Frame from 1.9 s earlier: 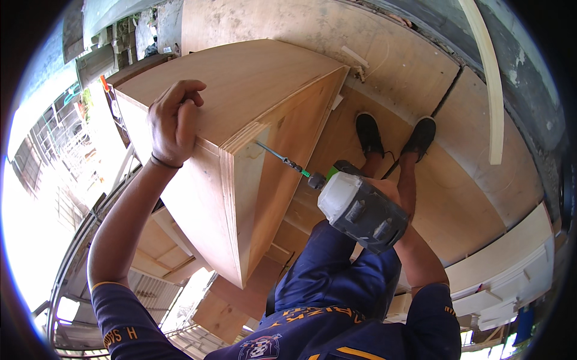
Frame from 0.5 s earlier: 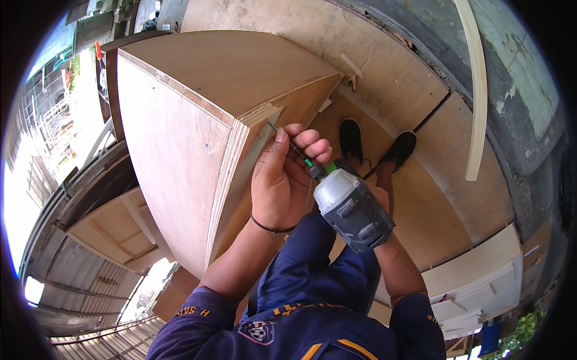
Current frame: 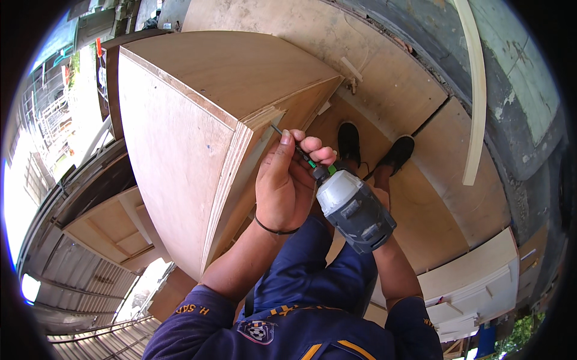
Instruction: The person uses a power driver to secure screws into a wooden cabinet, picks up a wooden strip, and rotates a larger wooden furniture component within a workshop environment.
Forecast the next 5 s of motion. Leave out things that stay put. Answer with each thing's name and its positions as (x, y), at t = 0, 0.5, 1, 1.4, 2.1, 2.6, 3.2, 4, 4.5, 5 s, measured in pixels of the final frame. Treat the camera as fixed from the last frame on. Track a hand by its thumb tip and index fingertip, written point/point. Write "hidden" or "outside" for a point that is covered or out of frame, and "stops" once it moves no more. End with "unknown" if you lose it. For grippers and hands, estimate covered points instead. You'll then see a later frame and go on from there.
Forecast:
cordless impact driver: (354, 209) (353, 208) (353, 216) (353, 212) (351, 209) (355, 206) (350, 208) (346, 196) (343, 194) (344, 191)
long metal screw: (276, 129) (280, 137) (284, 154) (286, 159) (289, 164) (299, 171) (296, 174) hidden hidden hidden
left hand: (281, 136)/(299, 137) (283, 171)/(300, 165) (254, 171)/(225, 95) (251, 174)/(222, 99) (252, 179)/(223, 102) (254, 175)/(224, 108) (254, 178)/(222, 105) (251, 175)/(224, 107) (254, 180)/(222, 105) (253, 174)/(222, 108)
right hand: (355, 192)/(339, 184) (343, 202)/(334, 182) (340, 214)/(337, 189) (341, 211)/(339, 182) (341, 209)/(340, 177) (344, 207)/(341, 179) (339, 210)/(336, 180) (337, 196)/(332, 166) (335, 192)/(330, 163) (333, 193)/(328, 162)

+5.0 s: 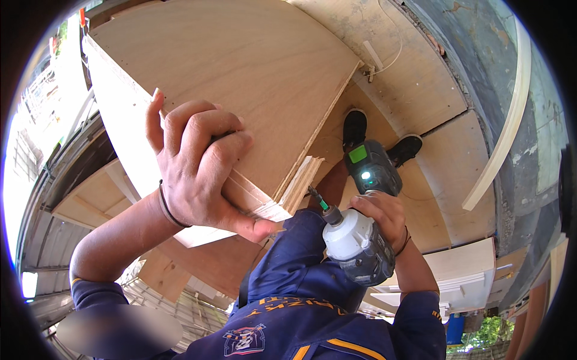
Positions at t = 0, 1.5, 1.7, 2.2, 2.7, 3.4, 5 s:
cordless impact driver: (362, 229) (359, 222) (361, 220) (358, 213) (399, 225) (498, 20) hidden
left hand: (282, 237)/(239, 140) (275, 224)/(239, 145) (275, 216)/(238, 138) (272, 204)/(242, 130) (245, 151)/(219, 87) (224, 77)/(185, 62) (121, 150)/(134, 186)
right hand: (349, 224)/(353, 200) (349, 215)/(347, 189) (350, 211)/(348, 185) (348, 208)/(347, 178) (384, 234)/(393, 200) (474, 0)/outside unknown

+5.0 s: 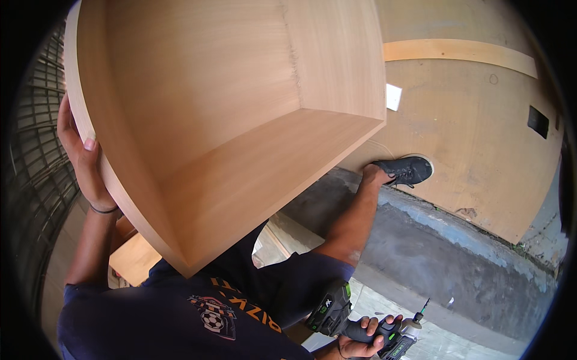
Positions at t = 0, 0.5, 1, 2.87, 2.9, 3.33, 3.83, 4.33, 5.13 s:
cordless impact driver: (370, 329) (370, 332) (348, 326) (149, 119) (158, 114) (182, 196) hidden hidden hidden
left hand: (90, 128)/(73, 96) (89, 129)/(70, 97) (160, 138)/(110, 73) (174, 123)/(185, 119) (172, 121)/(183, 117) (142, 65)/(156, 60) (164, 83)/(173, 91) (131, 36)/(138, 35) (143, 48)/(148, 51)
right hand: (380, 336)/(400, 316) (386, 339)/(405, 317) (360, 332)/(368, 322) (141, 112)/(168, 105) (149, 108)/(181, 105) (181, 161)/(206, 211) outside outside (117, 6)/(120, 4)

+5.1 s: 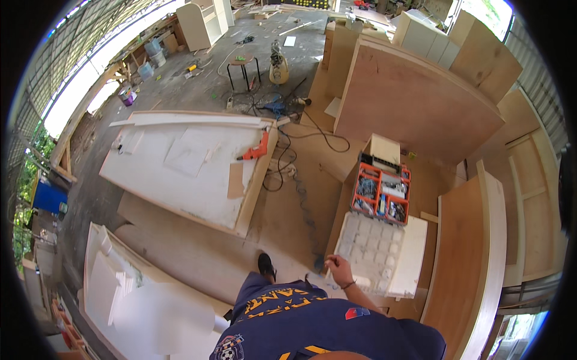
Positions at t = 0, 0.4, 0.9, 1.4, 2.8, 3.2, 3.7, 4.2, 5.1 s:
left hand: (232, 319)/(227, 321) (208, 158)/(202, 159) (242, 195)/(239, 195) (278, 94)/(276, 99) (267, 47)/(265, 49) (284, 24)/(282, 26) (267, 47)/(266, 50) (256, 16)/(256, 18) (256, 12)/(255, 13)
right hand: (327, 263)/(327, 260) (330, 239)/(331, 237) (352, 145)/(352, 144) (351, 51)/(351, 48) outside outside outside (315, 36)/(315, 37) (290, 15)/(291, 16)

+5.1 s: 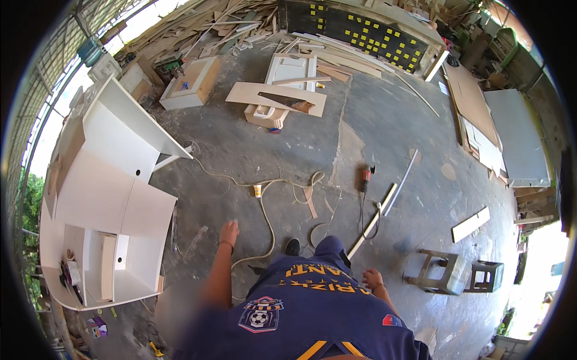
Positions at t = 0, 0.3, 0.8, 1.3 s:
left hand: (234, 228)/(232, 227) (263, 193)/(261, 195) (272, 216)/(269, 219) (245, 141)/(247, 148)
right hand: (360, 272)/(361, 270) (370, 266)/(369, 265) (377, 133)/(377, 134) (327, 120)/(327, 122)

